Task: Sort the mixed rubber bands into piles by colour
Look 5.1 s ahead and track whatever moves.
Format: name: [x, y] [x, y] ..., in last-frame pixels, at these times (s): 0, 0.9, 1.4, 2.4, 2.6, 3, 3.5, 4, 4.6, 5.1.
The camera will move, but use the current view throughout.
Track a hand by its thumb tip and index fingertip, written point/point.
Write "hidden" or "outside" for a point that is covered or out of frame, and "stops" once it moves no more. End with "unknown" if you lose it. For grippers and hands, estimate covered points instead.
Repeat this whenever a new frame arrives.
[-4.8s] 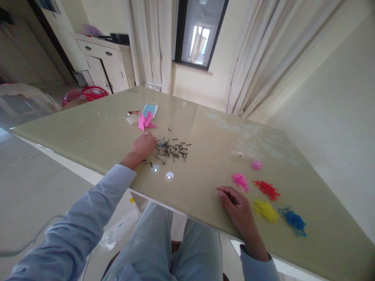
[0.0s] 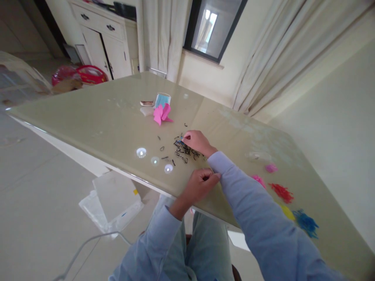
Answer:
blue rubber band: [183, 139] [194, 141] [198, 142] [243, 169] [253, 178] [273, 192] [309, 217] [317, 234] hidden hidden
left hand: [220, 174]/[208, 185] [218, 170]/[207, 183] [217, 168]/[208, 182] [213, 168]/[207, 181] [212, 168]/[206, 181] [211, 168]/[205, 182] [212, 171]/[204, 183] [213, 172]/[204, 183] [211, 171]/[204, 183] [202, 151]/[195, 160]
right hand: [183, 139]/[183, 141] [196, 142]/[196, 146] [199, 143]/[201, 148] [250, 170]/[245, 176] [261, 183]/[253, 185] [281, 196]/[275, 201] [318, 225]/[305, 226] [328, 239]/[318, 238] [269, 218]/[261, 215] [246, 195]/[238, 195]

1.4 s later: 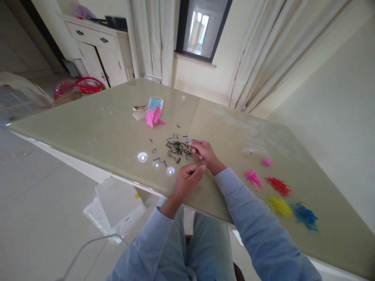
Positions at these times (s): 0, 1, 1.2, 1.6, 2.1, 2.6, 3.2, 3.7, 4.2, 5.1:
blue rubber band: [189, 141] [229, 164] [239, 173] [257, 185] [301, 208] [318, 227] hidden hidden hidden hidden
left hand: [205, 166]/[198, 180] [203, 165]/[197, 179] [202, 166]/[196, 179] [201, 166]/[195, 180] [201, 168]/[195, 181] [203, 170]/[194, 181] [201, 169]/[195, 181] [189, 149]/[184, 159] [172, 141]/[170, 145] [165, 140]/[166, 140]
right hand: [190, 142]/[193, 147] [234, 164]/[232, 171] [246, 176]/[240, 179] [264, 188]/[260, 193] [310, 216]/[299, 218] [328, 231]/[320, 231] [262, 212]/[255, 209] [238, 191]/[231, 191] stops

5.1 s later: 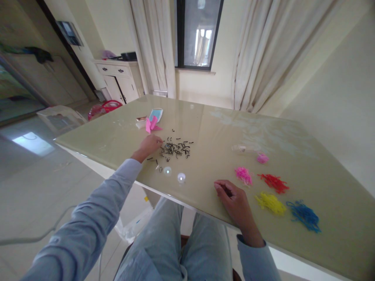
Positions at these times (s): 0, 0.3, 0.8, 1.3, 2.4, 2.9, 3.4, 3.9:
blue rubber band: hidden hidden [166, 140] [188, 148] [212, 177] [219, 176] [227, 181] [318, 214]
left hand: [160, 143]/[162, 143] [159, 144]/[160, 145] [164, 139]/[164, 141] [188, 151]/[188, 149] [212, 175]/[211, 174] [218, 177]/[218, 173] [227, 182]/[228, 177] [314, 214]/[324, 221]

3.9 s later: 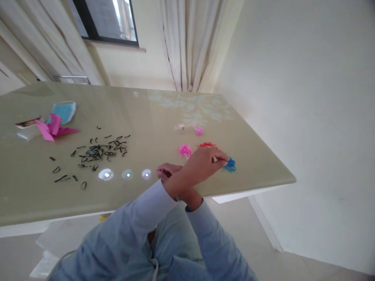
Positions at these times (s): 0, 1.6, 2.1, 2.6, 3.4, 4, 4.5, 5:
blue rubber band: hidden hidden hidden hidden hidden hidden [90, 147] [81, 145]
left hand: [226, 163]/[232, 164] [228, 165]/[226, 166] [217, 155]/[219, 155] [177, 162]/[180, 163] [134, 173]/[138, 174] [135, 174]/[139, 175] stops
right hand: [157, 173]/[154, 175] [159, 171]/[157, 173] [157, 177]/[154, 176] [162, 173]/[157, 173] [138, 162]/[141, 162] [89, 149]/[89, 152] [90, 147]/[97, 151] [80, 146]/[83, 147]

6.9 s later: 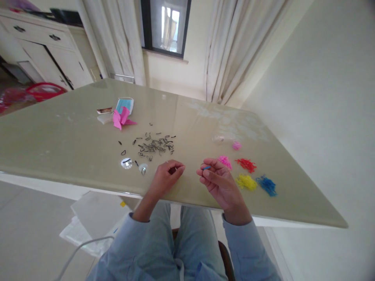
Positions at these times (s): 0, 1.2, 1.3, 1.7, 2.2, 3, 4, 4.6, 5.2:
blue rubber band: [208, 168] [266, 188] [273, 188] [281, 186] hidden hidden hidden hidden hidden
black rubber band: [144, 171] [144, 171] [144, 171] [144, 171] [144, 171] [144, 171] [153, 166] [201, 165] [219, 151]
left hand: [183, 167]/[184, 169] [184, 168]/[181, 168] [184, 168]/[181, 168] [184, 169]/[180, 169] [183, 168]/[181, 168] [181, 166]/[181, 168] [153, 166]/[154, 168] [200, 165]/[196, 161] [218, 150]/[218, 151]
right hand: [205, 171]/[206, 161] [269, 189]/[265, 187] [277, 190]/[272, 189] [286, 187]/[284, 186] [289, 188]/[284, 188] [216, 175]/[212, 176] [216, 177]/[213, 178] stops

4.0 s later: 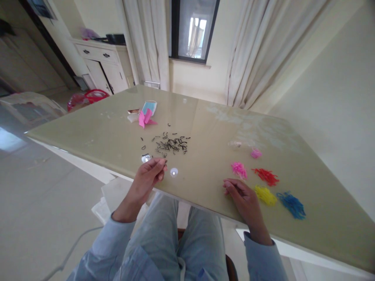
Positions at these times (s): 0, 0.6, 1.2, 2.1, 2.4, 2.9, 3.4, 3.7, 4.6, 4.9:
black rubber band: [166, 162] [210, 167] [234, 157] [229, 159] [222, 164] [231, 180] [231, 180] [232, 180] [243, 182] [240, 180]
left hand: [166, 161]/[166, 164] [209, 167]/[206, 163] [232, 156]/[232, 157] [225, 158]/[228, 159] [218, 166]/[221, 167] [227, 179]/[229, 179] [229, 179]/[229, 180] [229, 178]/[228, 178] [225, 174]/[224, 174] [220, 177]/[223, 179]
right hand: [227, 183]/[224, 183] [227, 184]/[223, 184] [227, 184]/[222, 185] [228, 184]/[223, 185] [228, 184]/[223, 185] [246, 180]/[242, 181] [235, 181]/[231, 181] [237, 180]/[233, 184] [249, 181]/[243, 186] [247, 181]/[242, 186]

